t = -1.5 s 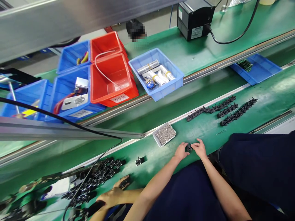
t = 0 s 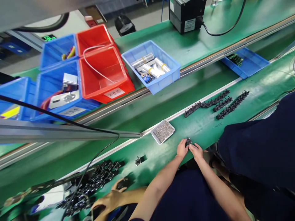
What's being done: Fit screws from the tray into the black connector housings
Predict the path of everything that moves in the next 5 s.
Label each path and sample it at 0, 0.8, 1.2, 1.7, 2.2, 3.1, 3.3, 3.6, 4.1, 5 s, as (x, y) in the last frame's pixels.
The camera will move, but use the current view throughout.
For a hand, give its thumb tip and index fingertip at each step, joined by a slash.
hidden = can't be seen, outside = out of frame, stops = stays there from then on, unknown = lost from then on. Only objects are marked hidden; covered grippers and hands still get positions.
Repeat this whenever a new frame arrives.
black connector housing: (189, 142) (189, 142) (189, 142) (186, 143) (153, 155) stops
row of black connector housings: (193, 109) (193, 109) (193, 109) (193, 109) (191, 110) (191, 125) (190, 135) (182, 150) stops
light blue bin of packets: (151, 66) (151, 66) (151, 66) (151, 66) (151, 66) (151, 66) (151, 66) (151, 66) (143, 58) (141, 52)
left hand: (188, 146)/(188, 139) (188, 146)/(188, 140) (188, 146)/(188, 140) (185, 147)/(186, 141) (151, 163)/(148, 153) (186, 136)/(187, 128) (184, 146)/(184, 137) (172, 144)/(172, 140) unknown
right hand: (190, 145)/(194, 144) (190, 144)/(196, 142) (190, 144)/(195, 142) (191, 143)/(197, 139) (196, 110)/(197, 101) (199, 121)/(195, 120) (198, 131)/(193, 129) (185, 137)/(180, 132) (152, 79)/(157, 62) (161, 134)/(161, 134)

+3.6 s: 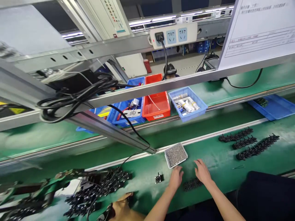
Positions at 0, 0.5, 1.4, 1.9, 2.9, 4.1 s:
light blue bin of packets: (188, 104) (181, 97) (179, 93) stops
right hand: (197, 169)/(193, 162) (184, 112)/(190, 102) (175, 157)/(174, 157) (182, 170)/(181, 171) (190, 191)/(189, 192) (189, 192)/(189, 192)

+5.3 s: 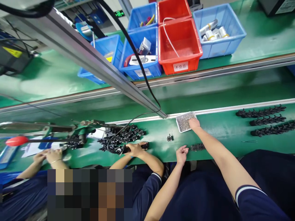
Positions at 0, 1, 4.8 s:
right hand: (190, 124)/(190, 124) (198, 147)/(197, 148) unknown

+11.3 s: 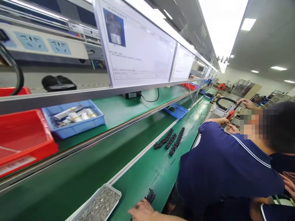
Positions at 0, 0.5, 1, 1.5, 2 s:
row of black connector housings: (149, 198) (149, 196) (142, 211) stops
right hand: outside/(122, 219) (131, 209)/(132, 213) outside/(136, 220) (135, 218)/(132, 217) (135, 217)/(132, 217)

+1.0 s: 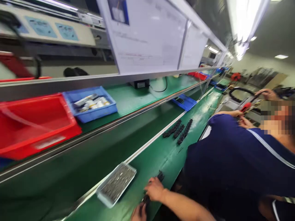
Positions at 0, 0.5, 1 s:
left hand: (147, 196)/(148, 198) (124, 219)/(126, 217) (145, 209)/(147, 209)

